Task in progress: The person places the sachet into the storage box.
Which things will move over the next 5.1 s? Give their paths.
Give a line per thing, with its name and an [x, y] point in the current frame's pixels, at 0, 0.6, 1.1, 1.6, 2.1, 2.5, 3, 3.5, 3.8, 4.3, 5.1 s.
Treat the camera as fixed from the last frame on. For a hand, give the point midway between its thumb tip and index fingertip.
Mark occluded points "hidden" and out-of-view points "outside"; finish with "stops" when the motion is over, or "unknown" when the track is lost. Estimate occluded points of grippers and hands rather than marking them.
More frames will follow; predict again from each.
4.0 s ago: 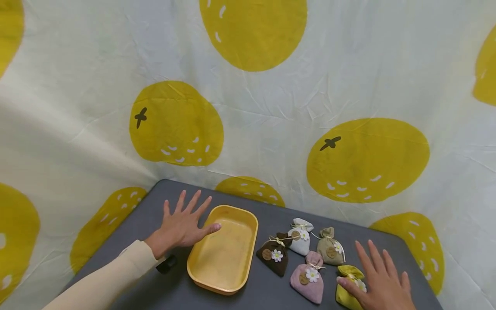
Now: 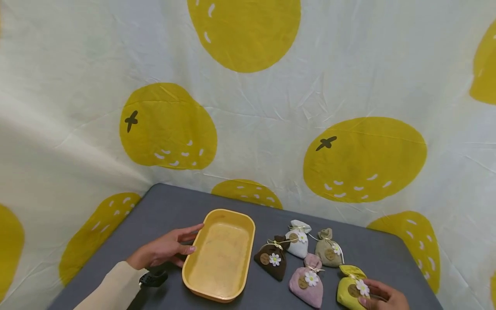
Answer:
yellow sachet: [352, 288] [350, 277] [339, 263] [321, 253] [307, 244] [294, 238] [273, 227] [255, 219] [246, 216] [239, 210] [228, 208]
right hand: [365, 293] [362, 279] [352, 264] [335, 253] [319, 244] [306, 237] [285, 226] [266, 219] [258, 217] [250, 212] [238, 210]

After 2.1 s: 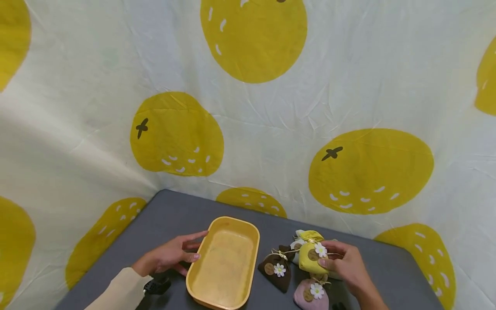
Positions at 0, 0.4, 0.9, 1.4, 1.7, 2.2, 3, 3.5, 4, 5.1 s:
yellow sachet: [312, 254] [299, 248] [278, 236] [260, 227] [251, 224] [244, 218] [233, 216] [229, 217] [226, 222] [223, 228]
right hand: [325, 255] [311, 247] [290, 235] [271, 228] [263, 225] [255, 220] [243, 218] [239, 219] [235, 224] [233, 230]

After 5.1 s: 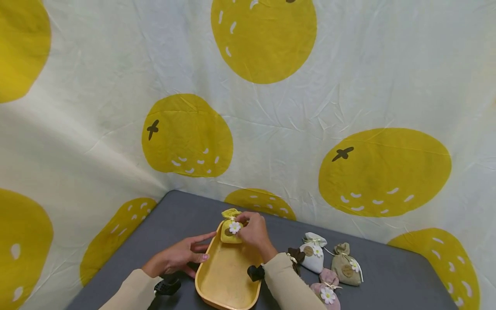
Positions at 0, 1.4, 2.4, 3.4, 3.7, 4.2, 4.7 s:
right hand: [241, 231] [240, 234] [308, 230] [352, 264] stops

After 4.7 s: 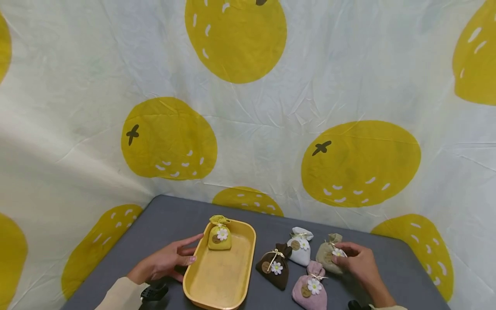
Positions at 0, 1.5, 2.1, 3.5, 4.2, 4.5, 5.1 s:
beige sachet: [329, 255] [309, 237] [300, 233] [270, 222] [257, 219] [250, 220] [245, 223]
right hand: [339, 254] [319, 235] [309, 230] [279, 220] [265, 218] [259, 220] [253, 222]

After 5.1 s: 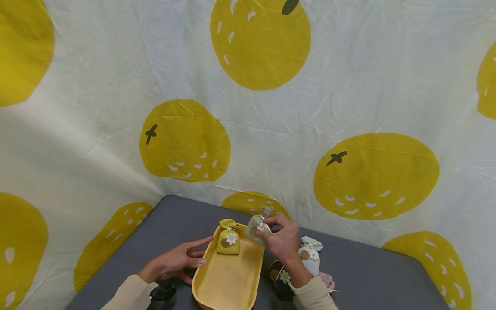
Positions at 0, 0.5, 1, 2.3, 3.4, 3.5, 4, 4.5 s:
beige sachet: [257, 227] [254, 230] [253, 231] [250, 239] [248, 242] stops
right hand: [264, 228] [260, 231] [258, 232] [256, 239] [254, 243] stops

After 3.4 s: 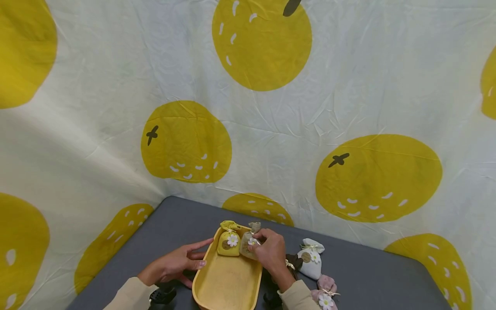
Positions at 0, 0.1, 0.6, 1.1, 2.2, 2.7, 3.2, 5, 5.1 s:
right hand: [255, 245] [255, 245] [255, 246] [255, 245] [257, 245] [277, 243] [311, 260] unknown

